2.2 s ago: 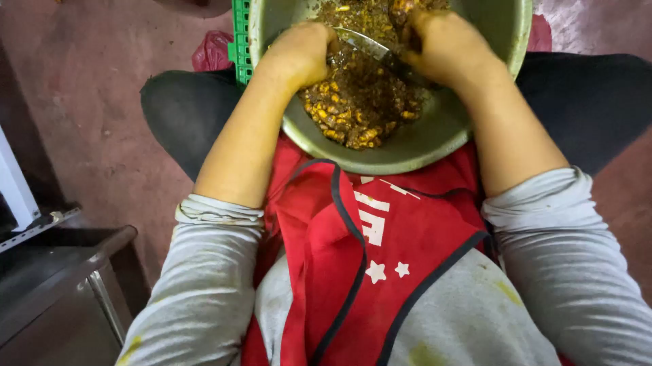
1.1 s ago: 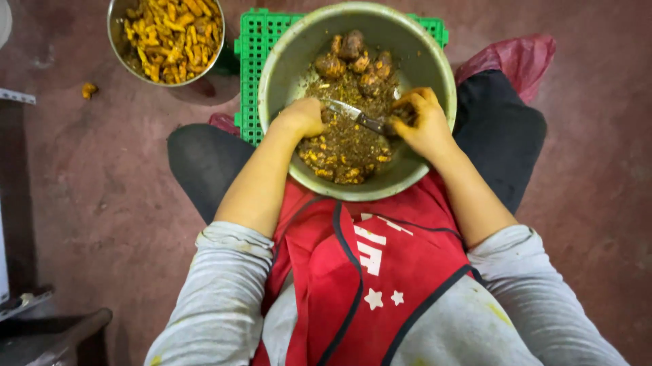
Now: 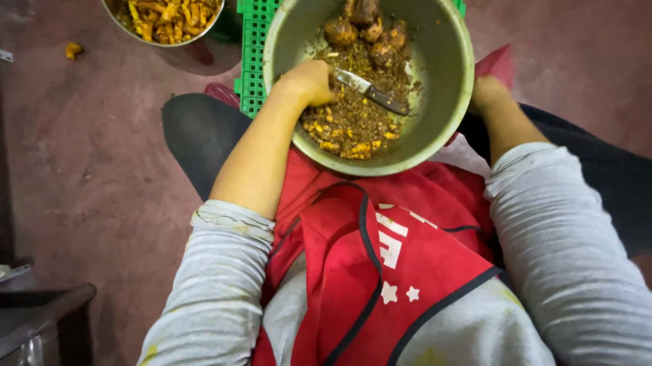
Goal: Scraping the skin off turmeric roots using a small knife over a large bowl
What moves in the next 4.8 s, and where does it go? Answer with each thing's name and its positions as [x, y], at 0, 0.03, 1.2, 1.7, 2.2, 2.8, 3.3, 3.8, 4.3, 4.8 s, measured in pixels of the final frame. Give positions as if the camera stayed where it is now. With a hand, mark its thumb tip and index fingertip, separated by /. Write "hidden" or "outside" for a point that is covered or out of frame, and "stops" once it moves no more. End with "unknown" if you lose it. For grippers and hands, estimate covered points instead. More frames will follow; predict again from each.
small knife with dark handle: [369, 90] [369, 90] [369, 90] [372, 92] [384, 62] outside [388, 16] [391, 23] [384, 37] [383, 40]
small slender turmeric root: hidden hidden hidden hidden [342, 40] [361, 38] [372, 45] [374, 45] [372, 39] [368, 42]
red plastic bag: [494, 67] [490, 70] [484, 100] stops
left hand: [337, 100]/[326, 88] [336, 100]/[327, 89] [318, 111]/[319, 108] [332, 91]/[340, 89] [338, 44]/[343, 27] [354, 38]/[360, 23] [364, 44]/[370, 32] [367, 44]/[373, 33] [361, 43]/[371, 28] [362, 48]/[367, 31]
right hand: [466, 94]/[472, 90] [464, 94]/[471, 89] [463, 35]/[454, 31] [389, 96]/[385, 84] [386, 94]/[394, 81] [403, 35]/[383, 29] [365, 65]/[388, 42] [365, 69]/[396, 47] [369, 62]/[382, 52] [371, 65]/[381, 55]

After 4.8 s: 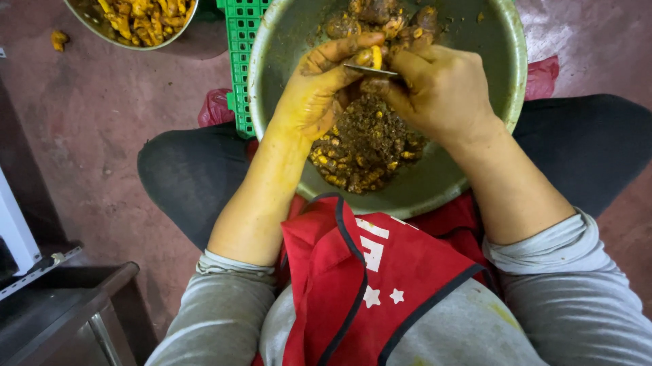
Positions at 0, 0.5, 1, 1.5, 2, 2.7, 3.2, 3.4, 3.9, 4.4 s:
small knife with dark handle: [392, 74] [397, 68] [401, 54] [396, 64] [388, 70] [395, 61] [394, 45] [399, 42] [392, 43] [392, 44]
small slender turmeric root: [376, 58] [378, 61] [380, 64] [376, 57] [375, 56] [373, 62] [367, 48] [364, 46] [374, 60] [373, 56]
left hand: [367, 67]/[375, 40] [366, 62]/[380, 39] [372, 65]/[384, 41] [368, 58]/[376, 39] [364, 55]/[375, 36] [365, 57]/[372, 37] [358, 48]/[363, 24] [359, 47]/[364, 23] [365, 62]/[369, 43] [368, 54]/[375, 29]
right hand: [382, 82]/[396, 69] [368, 83]/[390, 58] [371, 83]/[401, 51] [374, 79]/[406, 70] [377, 77]/[397, 72] [373, 78]/[404, 66] [384, 60]/[399, 52] [397, 52]/[395, 32] [370, 76]/[397, 39] [370, 75]/[397, 43]

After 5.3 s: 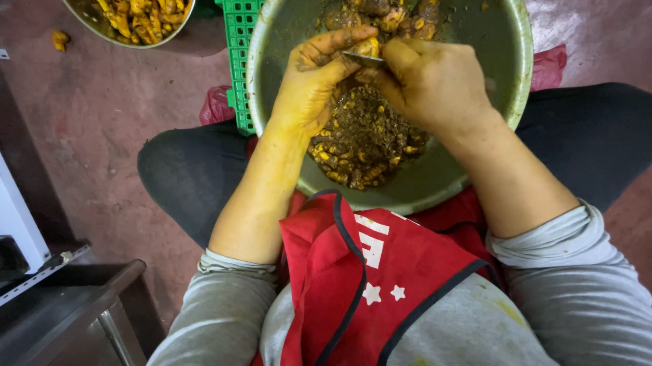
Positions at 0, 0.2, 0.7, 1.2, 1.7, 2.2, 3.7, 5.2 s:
small knife with dark handle: [381, 61] [393, 35] [384, 46] [390, 36] [391, 36] [386, 43] [385, 41] [380, 52]
right hand: [369, 71]/[397, 62] [367, 73]/[397, 34] [365, 69]/[400, 58] [371, 67]/[392, 30] [368, 71]/[393, 39] [368, 68]/[403, 52] [367, 68]/[398, 56] [370, 68]/[397, 61]

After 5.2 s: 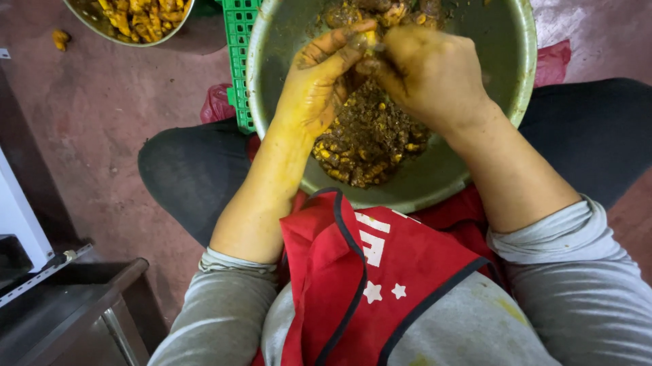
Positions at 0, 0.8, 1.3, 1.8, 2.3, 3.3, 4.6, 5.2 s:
small knife with dark handle: [381, 49] [376, 47] [375, 42] [375, 40] [375, 35] [381, 46] [386, 41] [378, 51]
small slender turmeric root: [369, 41] [362, 29] [362, 28] [362, 27] [362, 34] [364, 39] stops
left hand: [363, 51]/[369, 25] [358, 48]/[356, 13] [358, 46]/[356, 16] [359, 46]/[356, 16] [363, 47]/[356, 22] stops
right hand: [371, 65]/[398, 58] [372, 61]/[372, 9] [371, 56]/[367, 10] [372, 53]/[367, 4] [373, 47]/[367, 6] [370, 59]/[398, 52] [366, 72]/[390, 35] [369, 60]/[390, 58]

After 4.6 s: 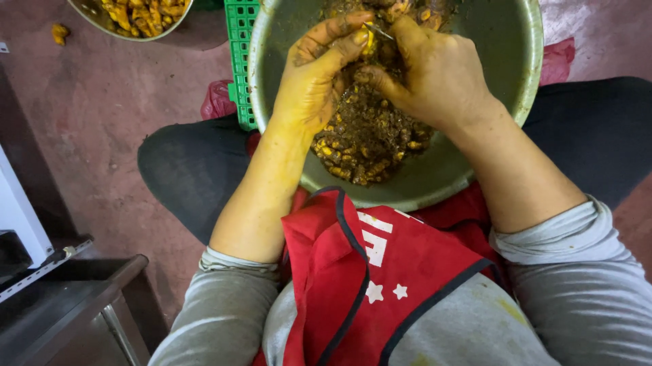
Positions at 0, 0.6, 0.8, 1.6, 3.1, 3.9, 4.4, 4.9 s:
small knife with dark handle: [390, 37] [383, 47] [375, 68] [403, 66] [402, 50] [398, 22] [394, 39] [399, 32]
small slender turmeric root: [367, 39] [368, 35] [357, 26] hidden hidden hidden hidden hidden
knobby brown turmeric root: hidden hidden hidden hidden [339, 54] [383, 38] stops
left hand: [364, 41]/[365, 18] [362, 41]/[365, 16] [348, 30]/[354, 8] outside [360, 59]/[358, 55] [378, 45]/[380, 27] [373, 44]/[379, 20] [373, 40]/[376, 27]
right hand: [370, 69]/[394, 31] [373, 56]/[394, 54] [369, 84]/[385, 63] [393, 94]/[421, 74] [413, 70]/[395, 35] [380, 55]/[413, 29] [384, 53]/[413, 47] [376, 58]/[419, 40]

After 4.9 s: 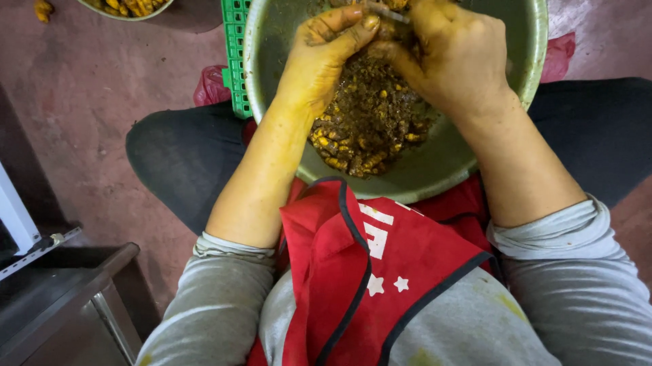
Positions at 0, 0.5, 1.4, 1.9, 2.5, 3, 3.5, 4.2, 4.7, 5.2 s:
small knife with dark handle: [403, 19] [402, 27] [400, 29] [400, 23] [395, 41] [400, 23] [405, 21] [412, 17] [406, 37] [401, 35]
right hand: [379, 46]/[424, 28] [383, 46]/[421, 40] [381, 42]/[409, 36] [379, 48]/[413, 38] [376, 51]/[412, 49] [371, 56]/[415, 38] [389, 40]/[422, 18] [381, 50]/[404, 14] [376, 54]/[391, 23] [384, 55]/[410, 40]

